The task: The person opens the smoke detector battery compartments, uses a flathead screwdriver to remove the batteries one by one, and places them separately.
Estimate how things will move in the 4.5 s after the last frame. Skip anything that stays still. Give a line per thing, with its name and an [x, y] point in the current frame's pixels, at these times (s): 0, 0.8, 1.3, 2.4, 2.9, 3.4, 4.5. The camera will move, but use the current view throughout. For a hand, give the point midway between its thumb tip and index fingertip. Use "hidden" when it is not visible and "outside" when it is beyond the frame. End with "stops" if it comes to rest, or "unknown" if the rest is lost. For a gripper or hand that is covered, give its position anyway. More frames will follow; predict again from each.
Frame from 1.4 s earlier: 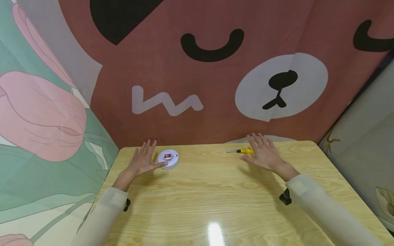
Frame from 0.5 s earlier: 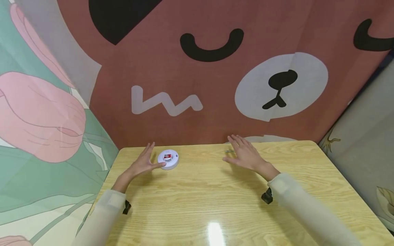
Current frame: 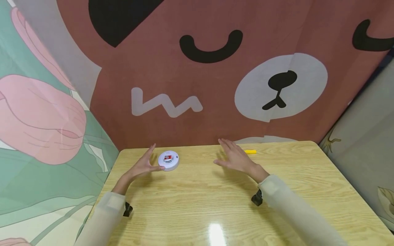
round white smoke detector: [169, 161] [169, 161] [169, 161] [168, 160] [168, 160] [169, 161] [180, 163]
left hand: [161, 156] [160, 157] [160, 158] [165, 159] [166, 160] [166, 161] [177, 164]
right hand: [218, 151] [199, 154] [188, 156] [177, 159] [174, 161] [174, 161] [186, 163]

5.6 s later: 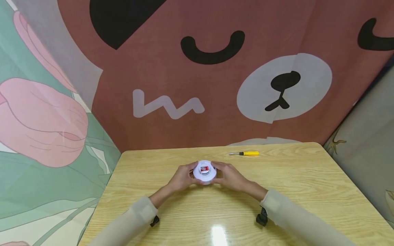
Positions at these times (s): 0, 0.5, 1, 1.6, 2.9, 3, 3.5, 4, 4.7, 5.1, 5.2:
round white smoke detector: [205, 172] [212, 175] [215, 178] [216, 177] stops
left hand: [203, 172] [210, 175] [213, 177] [215, 174] [216, 173] stops
right hand: [211, 172] [219, 176] [221, 181] [224, 177] [225, 170] [225, 170] [225, 170] [224, 173] stops

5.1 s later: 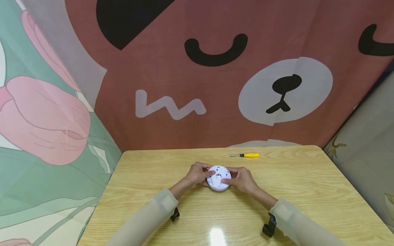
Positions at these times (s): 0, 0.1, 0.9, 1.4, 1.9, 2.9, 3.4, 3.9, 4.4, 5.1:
white mounting plate: [219, 177] [219, 177] [220, 176] [222, 175] [223, 175] [221, 174] [222, 171] [232, 169] [245, 168] [260, 168]
right hand: [225, 175] [225, 175] [225, 174] [227, 172] [228, 170] [222, 176] [225, 173] [235, 171] [247, 169] [262, 170]

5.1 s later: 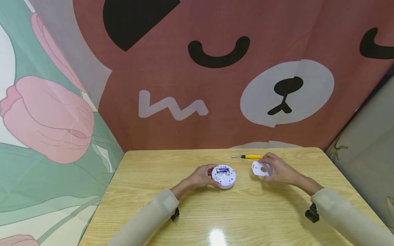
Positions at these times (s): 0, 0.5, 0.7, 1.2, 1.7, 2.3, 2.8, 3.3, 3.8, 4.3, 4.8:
white mounting plate: [262, 169] [272, 170] [275, 170] [283, 171] [288, 172] [290, 173] stops
right hand: [263, 171] [273, 172] [276, 173] [285, 174] [289, 175] [289, 173] [279, 165] [269, 161] [259, 158] [252, 158] [248, 158]

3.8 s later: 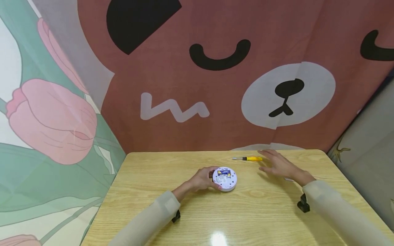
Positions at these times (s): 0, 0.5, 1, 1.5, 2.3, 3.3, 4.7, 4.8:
right hand: [261, 160] [253, 160] [249, 160] [246, 160] [246, 160] [248, 157] [245, 161] [246, 161]

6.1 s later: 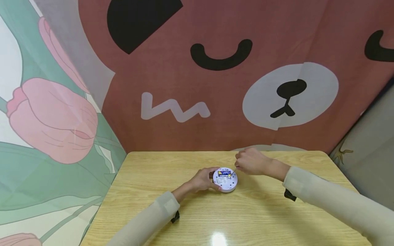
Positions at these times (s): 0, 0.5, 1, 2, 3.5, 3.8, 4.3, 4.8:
yellow-handled screwdriver: [236, 169] [234, 171] [236, 171] [243, 172] [245, 174] [245, 174] [246, 174] [252, 168]
right hand: [242, 168] [240, 167] [242, 169] [244, 173] [244, 175] [244, 175] [244, 175] [249, 170]

